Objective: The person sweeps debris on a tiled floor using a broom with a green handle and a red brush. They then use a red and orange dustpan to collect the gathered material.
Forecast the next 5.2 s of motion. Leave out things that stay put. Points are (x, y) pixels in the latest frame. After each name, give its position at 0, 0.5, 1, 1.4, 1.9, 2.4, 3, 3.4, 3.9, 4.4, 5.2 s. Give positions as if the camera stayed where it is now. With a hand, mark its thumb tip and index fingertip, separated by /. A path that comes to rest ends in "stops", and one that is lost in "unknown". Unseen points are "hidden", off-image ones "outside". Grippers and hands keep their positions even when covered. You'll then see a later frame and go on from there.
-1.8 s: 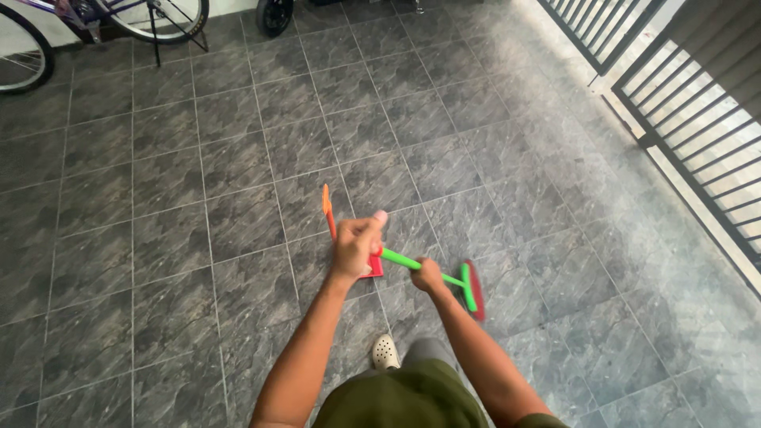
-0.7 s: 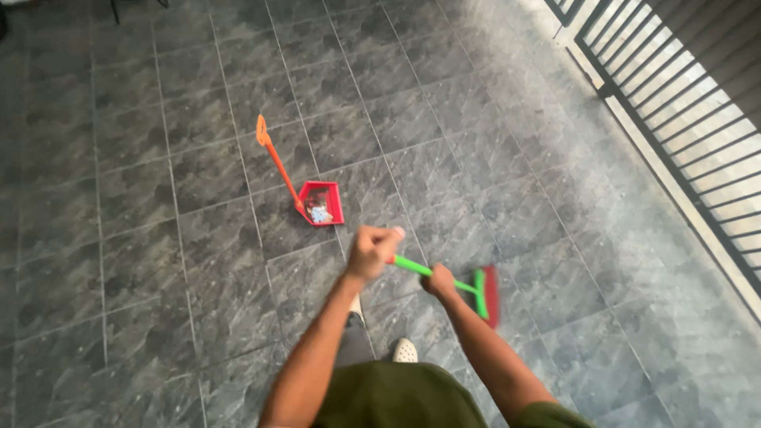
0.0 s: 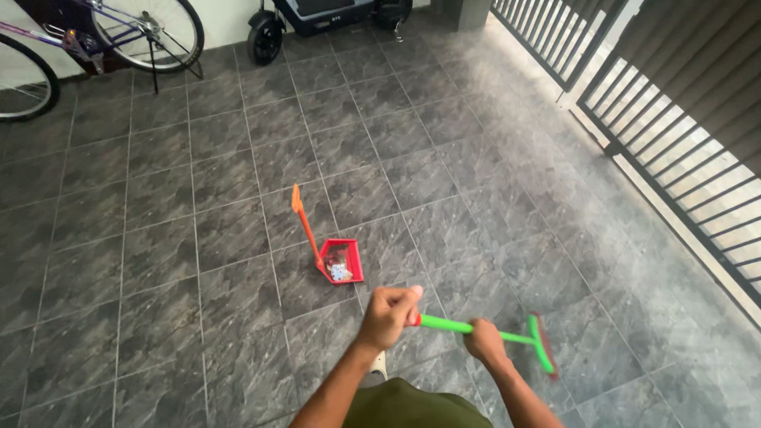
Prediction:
green broom with red brush: (464, 328) (469, 271) (430, 191) (427, 212) (417, 199) (445, 166) (517, 189) (522, 227) (580, 240) (401, 161) (448, 138)
left hand: (418, 292)/(407, 323) (425, 218)/(417, 243) (398, 78)/(391, 109) (384, 113)/(377, 140) (413, 90)/(410, 124) (439, 183)/(427, 142) (498, 206)/(491, 199) (504, 231)/(508, 223) (556, 252)/(552, 242) (421, 183)/(416, 164) (467, 169)/(470, 166)
right hand: (467, 329)/(467, 330) (468, 277)/(472, 278) (437, 225)/(448, 231) (437, 242)/(448, 242) (417, 187)/(434, 158) (463, 129)/(463, 130) (591, 138)/(583, 158) (574, 217)/(570, 235) (679, 222)/(659, 238) (445, 177)/(439, 184) (513, 131)/(504, 133)

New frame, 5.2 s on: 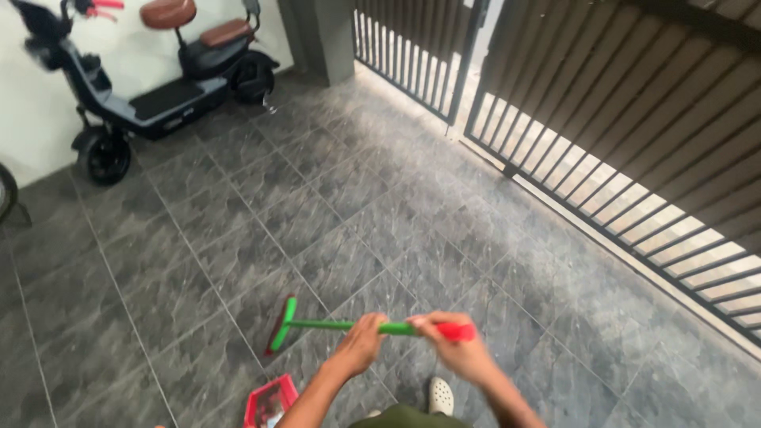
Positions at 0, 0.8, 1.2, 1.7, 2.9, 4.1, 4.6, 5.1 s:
green broom with red brush: (347, 325) (405, 340) (326, 331) (352, 348) (346, 363) (458, 364) (356, 316) (354, 310)
left hand: (382, 333)/(383, 328) (434, 341)/(434, 331) (351, 326)/(355, 327) (385, 349)/(386, 336) (387, 370)/(392, 365) (497, 369)/(498, 364) (391, 317)/(380, 324) (388, 298)/(382, 301)
right hand: (421, 325)/(411, 324) (478, 335)/(468, 333) (394, 345)/(388, 343) (412, 345)/(408, 344) (401, 385)/(398, 377) (555, 391)/(544, 381) (433, 336)/(422, 329) (415, 302)/(408, 299)

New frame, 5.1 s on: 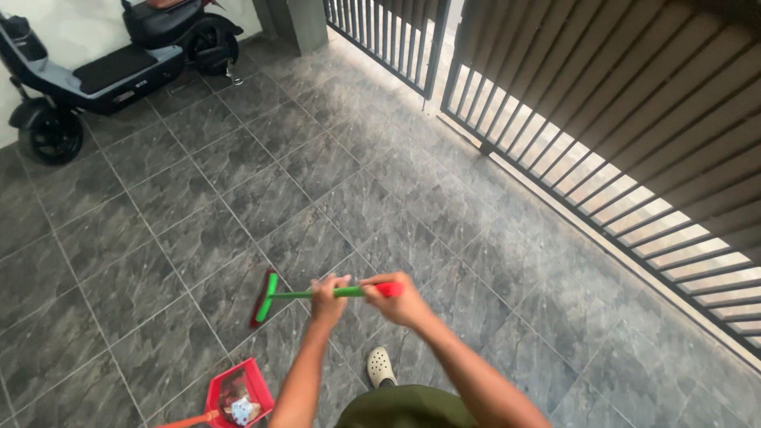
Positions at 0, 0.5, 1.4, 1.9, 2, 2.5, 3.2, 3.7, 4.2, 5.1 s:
green broom with red brush: (309, 294) (336, 272) (372, 300) (285, 311) (269, 323) (363, 355) (341, 388) (414, 361) (387, 245) (432, 271)
left hand: (348, 280)/(343, 282) (382, 267)/(372, 274) (423, 303)/(411, 304) (323, 318)/(317, 318) (307, 328)/(305, 327) (402, 353)/(401, 347) (377, 385)/(367, 381) (452, 356)/(441, 351) (421, 266)/(414, 264) (443, 278)/(428, 279)
right hand: (367, 289)/(362, 286) (431, 261)/(418, 258) (452, 292)/(444, 287) (355, 337)/(351, 327) (329, 352)/(325, 343) (430, 397)/(427, 382) outside (508, 402)/(499, 388) (459, 286)/(454, 279) (449, 289)/(457, 272)

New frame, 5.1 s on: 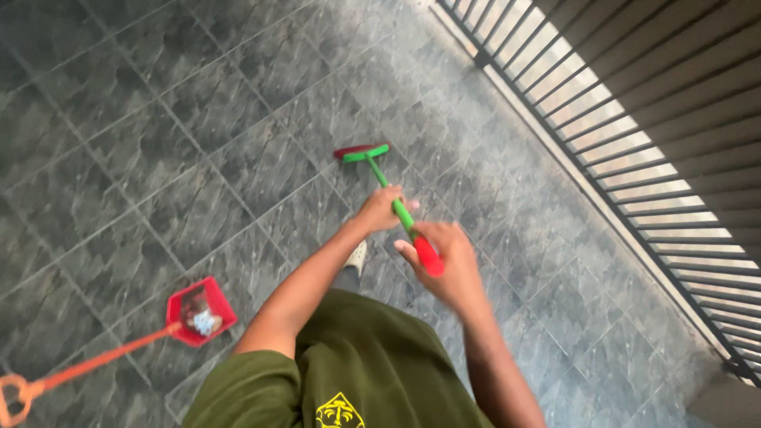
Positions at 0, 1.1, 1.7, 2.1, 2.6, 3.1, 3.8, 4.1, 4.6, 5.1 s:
green broom with red brush: (398, 208) (310, 322) (236, 347) (235, 364) (303, 364) (233, 420) outside outside outside outside
left hand: (414, 209)/(399, 206) (52, 351)/(131, 314) (80, 403)/(114, 426) outside (194, 400)/(210, 427) outside outside outside outside outside
right hand: (405, 244)/(418, 225) (349, 312)/(343, 295) (264, 311)/(262, 303) (273, 327)/(279, 320) (318, 333)/(324, 325) (259, 367)/(261, 362) (396, 402)/(398, 385) (327, 419)/(325, 407) (341, 406)/(342, 400) (292, 401)/(300, 395)

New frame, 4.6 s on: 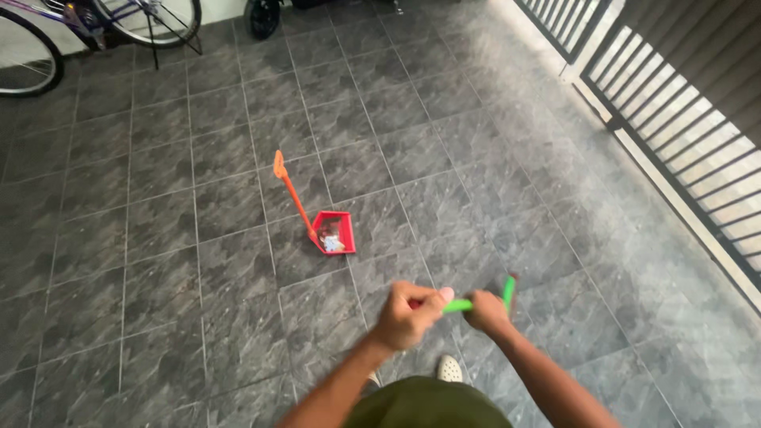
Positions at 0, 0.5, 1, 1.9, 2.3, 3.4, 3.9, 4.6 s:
green broom with red brush: (464, 306) (421, 299) (369, 256) (347, 251) (434, 287) (413, 258) (407, 247) (359, 166)
left hand: (448, 306)/(436, 330) (388, 261)/(374, 286) (275, 205)/(283, 244) (256, 201)/(260, 238) (328, 231)/(345, 255) (323, 203)/(335, 238) (352, 190)/(348, 214) (300, 68)/(298, 105)
right hand: (466, 310)/(466, 309) (419, 298)/(424, 299) (377, 258)/(381, 262) (360, 258)/(364, 260) (440, 284)/(447, 292) (412, 268)/(414, 268) (413, 259)/(417, 259) (363, 192)/(366, 191)

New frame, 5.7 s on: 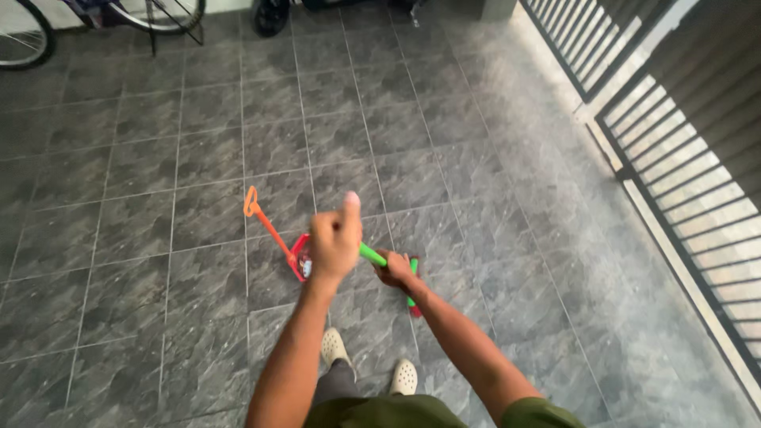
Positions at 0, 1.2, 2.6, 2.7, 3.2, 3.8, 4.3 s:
green broom with red brush: (380, 260) (337, 227) (314, 225) (314, 223) (341, 225) (412, 261) (457, 350)
red dustpan with orange handle: (301, 258) (301, 258) (301, 258) (297, 241) (314, 243) (341, 258) (396, 320)
left hand: (352, 198)/(354, 240) (308, 181)/(294, 207) (232, 170)/(240, 170) (254, 181)/(245, 171) (270, 192)/(263, 190) (306, 212)/(305, 220) (331, 294)/(331, 297)
right hand: (376, 262)/(375, 257) (333, 227)/(331, 223) (296, 217)/(311, 230) (294, 220)/(316, 234) (326, 216)/(337, 231) (403, 251)/(409, 261) (449, 347)/(453, 352)

